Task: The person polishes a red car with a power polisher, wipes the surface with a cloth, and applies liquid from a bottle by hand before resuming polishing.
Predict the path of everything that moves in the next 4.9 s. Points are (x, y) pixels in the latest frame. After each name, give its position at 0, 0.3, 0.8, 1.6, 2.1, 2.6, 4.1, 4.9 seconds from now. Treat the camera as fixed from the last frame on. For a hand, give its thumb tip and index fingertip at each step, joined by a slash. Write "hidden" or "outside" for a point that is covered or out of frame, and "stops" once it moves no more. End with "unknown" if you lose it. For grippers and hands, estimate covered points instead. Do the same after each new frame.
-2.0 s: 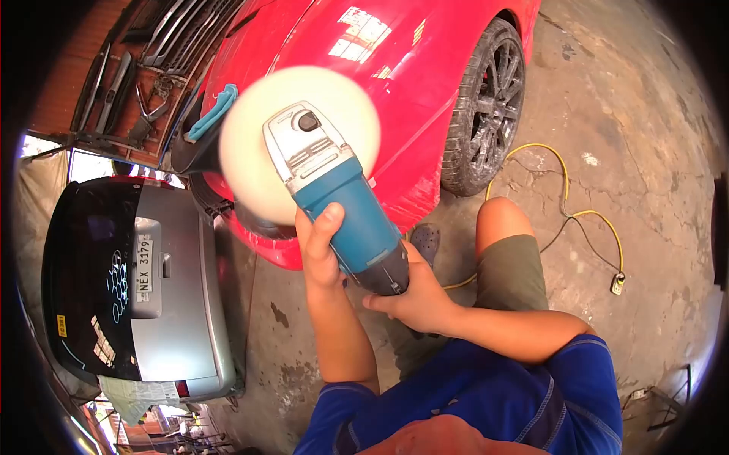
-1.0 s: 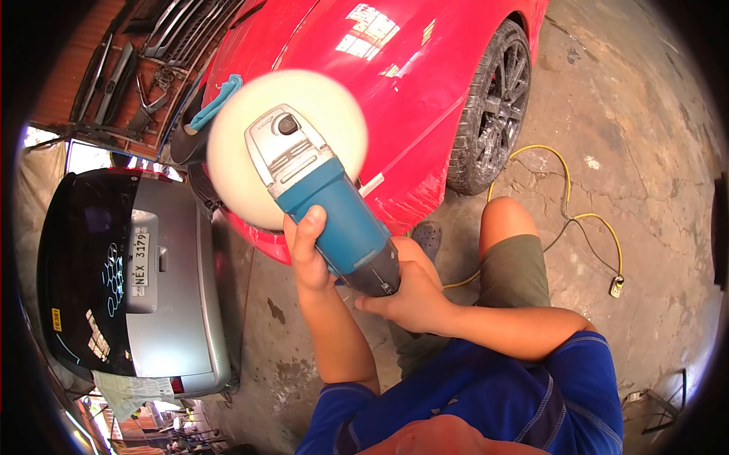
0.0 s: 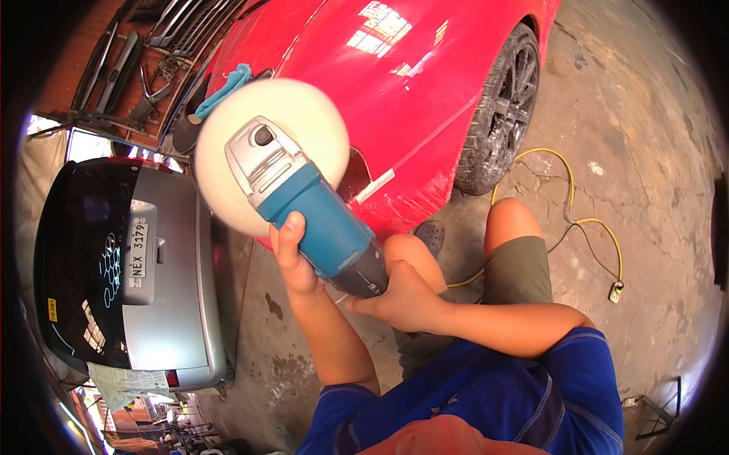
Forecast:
teal power polisher with a white pad: (285, 189) (271, 201) (271, 213) (414, 185) (284, 218) (438, 220) (295, 203) (303, 190)
left hand: (286, 215)/(308, 183) (272, 226)/(294, 192) (274, 236)/(297, 205) (435, 214)/(414, 175) (287, 238)/(310, 209) (460, 243)/(425, 209) (301, 215)/(298, 193) (323, 219)/(307, 184)
right hand: (347, 304)/(356, 284) (339, 311)/(350, 290) (345, 317)/(354, 294) (425, 307)/(430, 302) (357, 314)/(366, 292) (436, 311)/(435, 301) (366, 310)/(376, 288) (366, 307)/(377, 290)

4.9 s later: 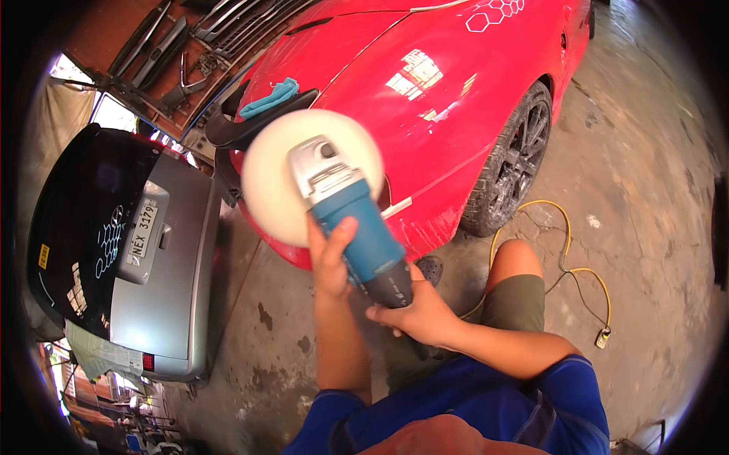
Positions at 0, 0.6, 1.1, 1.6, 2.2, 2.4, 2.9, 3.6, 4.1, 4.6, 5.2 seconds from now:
teal power polisher with a white pad: (337, 196) (415, 175) (350, 194) (346, 183) (364, 169) (310, 182) (300, 178) (376, 177) (373, 177) (344, 199) (301, 349)
left hand: (353, 221)/(340, 192) (421, 198)/(409, 172) (367, 215)/(351, 191) (365, 202)/(344, 179) (374, 192)/(362, 166) (319, 203)/(312, 180) (304, 198)/(302, 176) (383, 198)/(375, 172) (384, 202)/(374, 172) (351, 222)/(343, 193) (299, 377)/(308, 319)
right hand: (372, 307)/(382, 297) (411, 301)/(419, 297) (395, 307)/(402, 298) (389, 302)/(394, 292) (381, 295)/(385, 285) (351, 299)/(358, 293) (342, 296)/(355, 292) (389, 300)/(397, 294) (388, 299)/(394, 292) (373, 316)/(389, 274) (371, 381)/(371, 366)

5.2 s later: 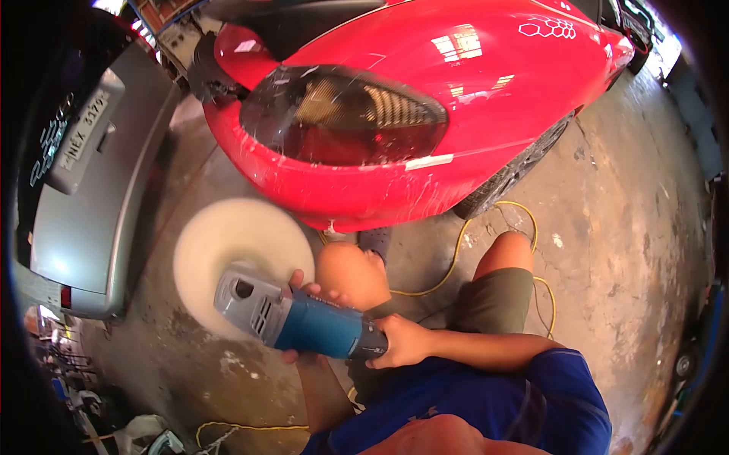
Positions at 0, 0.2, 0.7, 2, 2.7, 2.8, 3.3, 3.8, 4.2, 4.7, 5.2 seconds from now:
teal power polisher with a white pad: (279, 318) (278, 334) (305, 312) (306, 303) (299, 297) (301, 299) (306, 305) (340, 352) (338, 333) (425, 250) (543, 99)
left hand: (284, 363)/(296, 276) (278, 370)/(283, 294) (302, 339)/(302, 279) (304, 311)/(313, 271) (306, 326)/(317, 283) (306, 329)/(320, 287) (298, 337)/(324, 290) (355, 394)/(357, 321) (344, 370)/(353, 306) (460, 294)/(440, 240) (573, 137)/(544, 100)
right hand: (369, 366)/(365, 345) (359, 372)/(353, 359) (371, 355)/(364, 346) (361, 335)/(360, 335) (363, 347)/(366, 343) (366, 350)/(373, 347) (379, 367)/(380, 362) (407, 370)/(401, 354) (403, 365)/(398, 348) (431, 336)/(436, 315) (531, 231)/(543, 240)

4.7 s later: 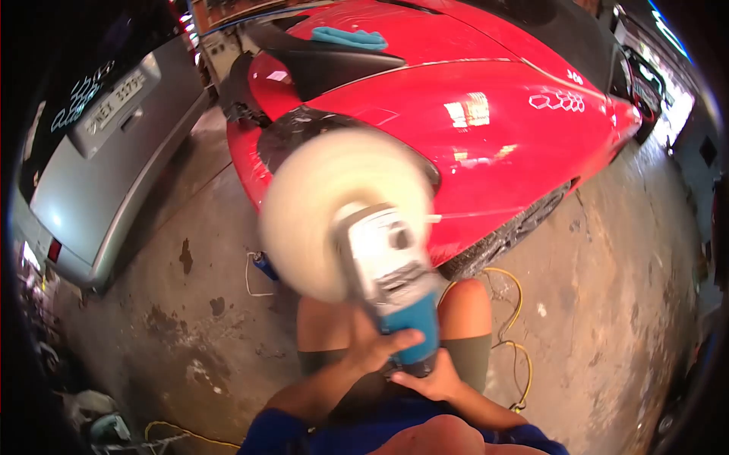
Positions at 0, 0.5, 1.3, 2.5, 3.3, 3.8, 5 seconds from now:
teal power polisher with a white pad: (399, 296) (523, 168) (452, 108) (479, 133) (136, 218) (116, 286) (108, 283)
blue polish bottle: (265, 266) (265, 266) (265, 266) (265, 266) (265, 266) (265, 266) (383, 291)
left hand: (421, 336)/(412, 288) (539, 202)/(525, 169) (453, 124)/(454, 102) (479, 152)/(475, 119) (130, 274)/(173, 177) (123, 316)/(116, 268) (110, 334)/(120, 259)
right hand: (393, 377)/(402, 359) (498, 288)/(512, 300) (463, 237)/(502, 241) (480, 259)/(523, 254) (346, 321)/(341, 248) (260, 280)/(262, 259) (362, 318)/(361, 254)

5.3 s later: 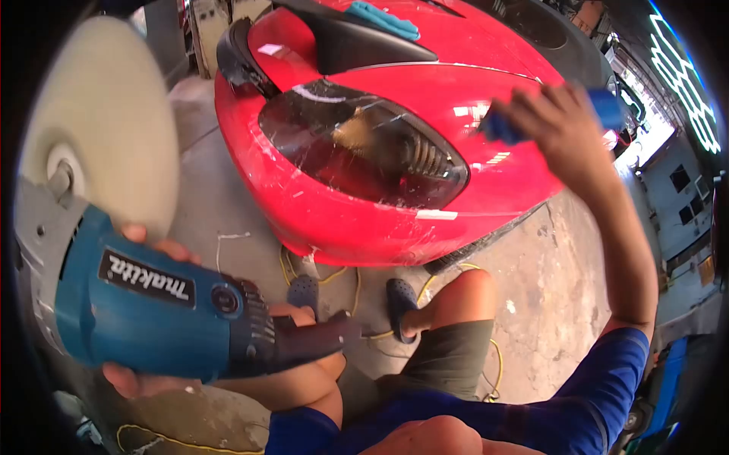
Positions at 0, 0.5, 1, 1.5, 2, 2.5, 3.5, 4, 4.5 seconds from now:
teal power polisher with a white pad: (85, 282) (122, 220) (129, 218) (132, 214) (126, 215) (121, 224) (141, 207) (532, 159) (522, 124)
blue polish bottle: (552, 116) (501, 59) (481, 66) (483, 73) (486, 56) outside (394, 24) stops
left hand: (101, 373)/(116, 228) (115, 273)/(149, 191) (121, 274)/(147, 193) (123, 264)/(155, 186) (120, 256)/(152, 186) (118, 255)/(136, 198) (140, 248)/(166, 169) (566, 205)/(518, 133) (539, 149)/(521, 114)
right hand: (538, 125)/(500, 92) (494, 86)/(456, 71) (484, 90)/(438, 77) (482, 97)/(444, 85) (491, 74)/(464, 34) outside (391, 38)/(394, 41) (491, 280)/(512, 275) (518, 238)/(529, 250)

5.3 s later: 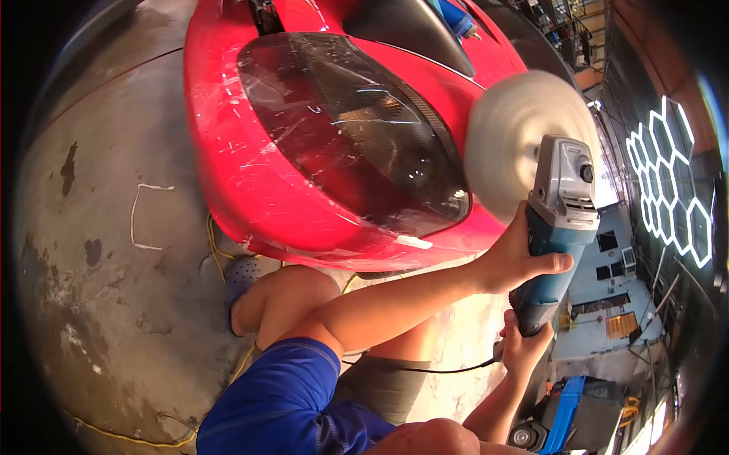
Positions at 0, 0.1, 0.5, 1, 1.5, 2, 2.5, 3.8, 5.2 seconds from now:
teal power polisher with a white pad: (558, 225) (559, 228) (558, 225) (552, 212) (558, 240) (552, 199) (547, 192) (553, 180) (542, 267)
left hand: (569, 265)/(550, 201) (570, 265)/(549, 203) (573, 261)/(547, 205) (576, 249)/(548, 196) (573, 272)/(551, 227) (575, 241)/(552, 181) (568, 238)/(545, 179) (582, 227)/(562, 171) (564, 296)/(540, 245)
right hand: (508, 310)/(517, 313) (508, 311)/(516, 315) (506, 310)/(513, 314) (509, 304)/(519, 308) (509, 319)/(516, 324) (506, 298)/(517, 301) (502, 299)/(518, 290) (508, 285)/(525, 278) (501, 338)/(512, 334)

